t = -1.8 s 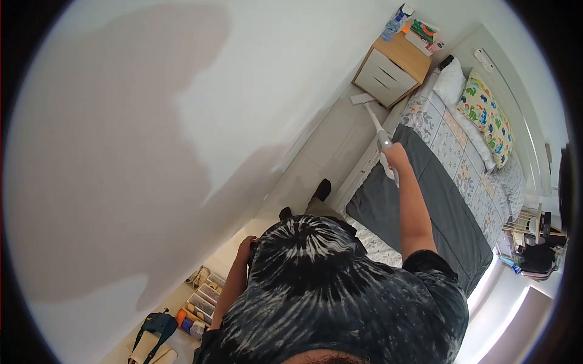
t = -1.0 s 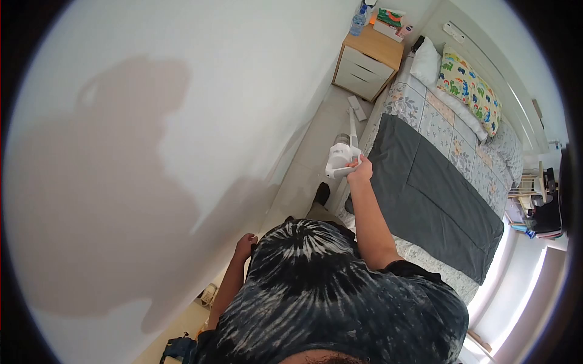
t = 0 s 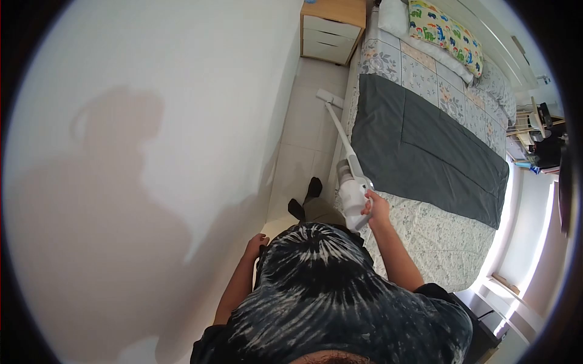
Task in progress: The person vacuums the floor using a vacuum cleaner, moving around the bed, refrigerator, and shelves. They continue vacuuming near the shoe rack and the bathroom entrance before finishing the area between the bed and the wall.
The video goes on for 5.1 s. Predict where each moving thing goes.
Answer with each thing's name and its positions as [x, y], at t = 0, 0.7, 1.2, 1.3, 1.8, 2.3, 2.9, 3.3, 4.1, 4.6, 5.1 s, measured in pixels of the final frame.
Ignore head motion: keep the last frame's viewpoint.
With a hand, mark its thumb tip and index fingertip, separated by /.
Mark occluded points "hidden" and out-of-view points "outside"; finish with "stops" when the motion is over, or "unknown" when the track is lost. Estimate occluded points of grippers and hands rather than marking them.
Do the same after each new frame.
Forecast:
white stick vacuum cleaner: [353, 165] [336, 115] [318, 122] [317, 126] [329, 130] [335, 118] [313, 150] [305, 172] [321, 139] [330, 128] [335, 142]
left hand: [268, 238]/[264, 235] [271, 223]/[266, 222] [274, 244]/[269, 244] [278, 243]/[274, 245] [271, 245]/[268, 248] [266, 247]/[264, 250] [271, 251]/[269, 253] [268, 255]/[266, 257] [274, 254]/[272, 255] [274, 247]/[272, 247] [266, 249]/[263, 247]
right hand: [368, 191]/[366, 195] [323, 136]/[320, 143] [297, 146]/[296, 150] [296, 151]/[295, 156] [314, 157]/[314, 160] [319, 143]/[321, 147] [292, 179]/[293, 183] [286, 206]/[290, 210] [314, 173]/[317, 179] [325, 161]/[326, 166] [333, 168]/[332, 171]

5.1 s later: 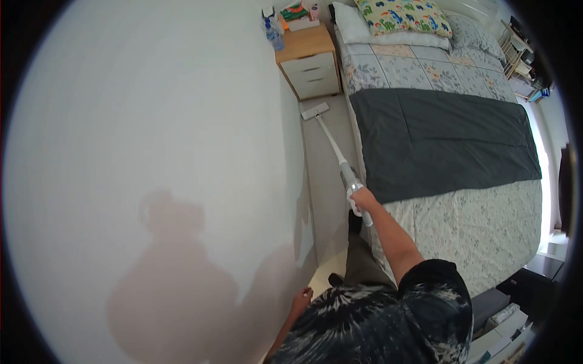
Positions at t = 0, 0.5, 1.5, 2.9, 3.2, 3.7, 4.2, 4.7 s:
white stick vacuum cleaner: [346, 170] [358, 255] [376, 327] outside outside outside outside outside
left hand: [312, 290]/[310, 289] [300, 331]/[298, 327] [302, 338]/[299, 334] [272, 325]/[273, 318] [265, 332]/[267, 325] [268, 341]/[272, 333] [289, 326]/[291, 318] [336, 334]/[338, 326]
right hand: [352, 195]/[354, 198] [370, 278]/[372, 276] [401, 351]/[404, 347] outside outside outside outside outside

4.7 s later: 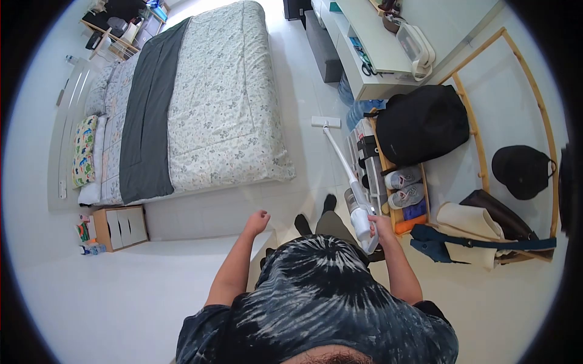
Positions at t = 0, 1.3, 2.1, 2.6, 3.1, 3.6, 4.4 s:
white stick vacuum cleaner: [356, 188] [320, 49] [301, 6] outside outside outside outside
left hand: [269, 215]/[265, 213] [261, 106]/[258, 113] [253, 56]/[250, 63] [262, 22]/[260, 27] [241, 15]/[239, 20] [235, 20]/[234, 26] outside
right hand: [369, 216]/[371, 220] [329, 61]/[333, 66] [308, 11]/[311, 12] outside outside outside outside

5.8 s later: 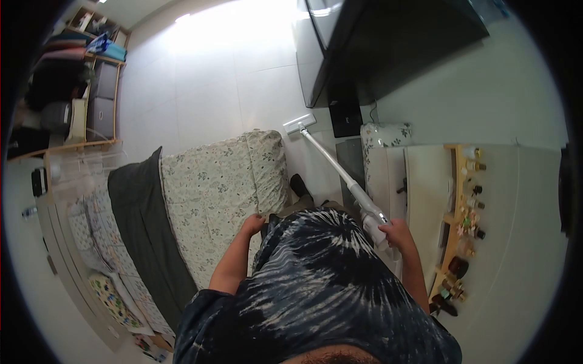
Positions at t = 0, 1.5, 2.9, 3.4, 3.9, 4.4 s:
white stick vacuum cleaner: [358, 193] [337, 322] [319, 273] [322, 286] [318, 313] [310, 325]
left hand: [264, 219]/[261, 219] [345, 231]/[342, 221] [364, 206]/[362, 199] [368, 221]/[365, 215] [368, 243]/[368, 237] [352, 278]/[353, 271]
right hand: [381, 227]/[386, 233] [321, 347]/[321, 347] [291, 281]/[287, 275] [299, 284]/[290, 284] [295, 311]/[290, 310] [286, 323]/[284, 321]

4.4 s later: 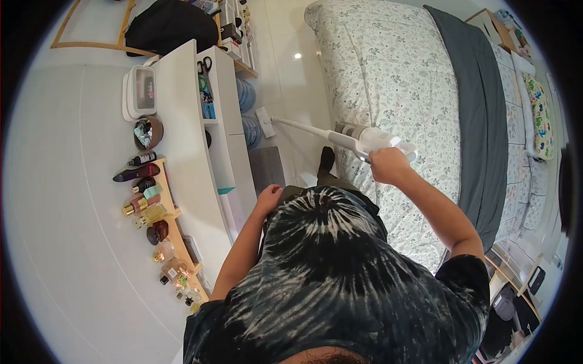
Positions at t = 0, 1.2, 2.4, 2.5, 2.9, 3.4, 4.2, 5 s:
white stick vacuum cleaner: [339, 138] [355, 136] [354, 137] [353, 133] [341, 121] [341, 120] [292, 66] [294, 18]
left hand: [281, 189]/[279, 188] [283, 180]/[278, 179] [276, 177]/[272, 174] [275, 174]/[271, 172] [271, 168]/[267, 165] [274, 156]/[271, 154] [254, 108]/[257, 112] [240, 67]/[243, 74]
right hand: [377, 166]/[379, 164] [384, 162]/[390, 158] [373, 167]/[381, 170] [372, 161]/[379, 163] [355, 147]/[362, 147] [359, 149]/[367, 153] [309, 86]/[321, 91] [315, 29]/[327, 33]

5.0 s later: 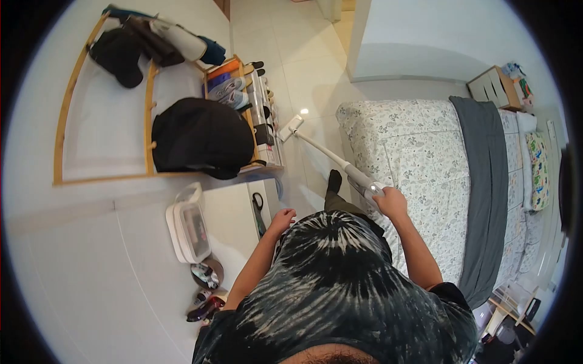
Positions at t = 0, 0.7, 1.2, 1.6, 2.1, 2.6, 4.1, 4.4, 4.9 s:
white stick vacuum cleaner: [353, 172] [372, 128] [340, 100] [336, 84] [338, 84] [315, 61] [303, 0] outside outside
left hand: [294, 210]/[294, 212] [291, 173]/[285, 171] [285, 142]/[281, 143] [279, 122]/[277, 122] [273, 112]/[272, 116] [269, 111]/[269, 116] [270, 55]/[268, 61] [263, 42]/[262, 48] [254, 43]/[253, 50]
right hand: [375, 197]/[383, 196] [395, 154]/[402, 154] [364, 122]/[372, 122] [363, 104]/[370, 101] [361, 104]/[371, 106] [334, 74]/[344, 75] [322, 2]/[328, 1] outside outside

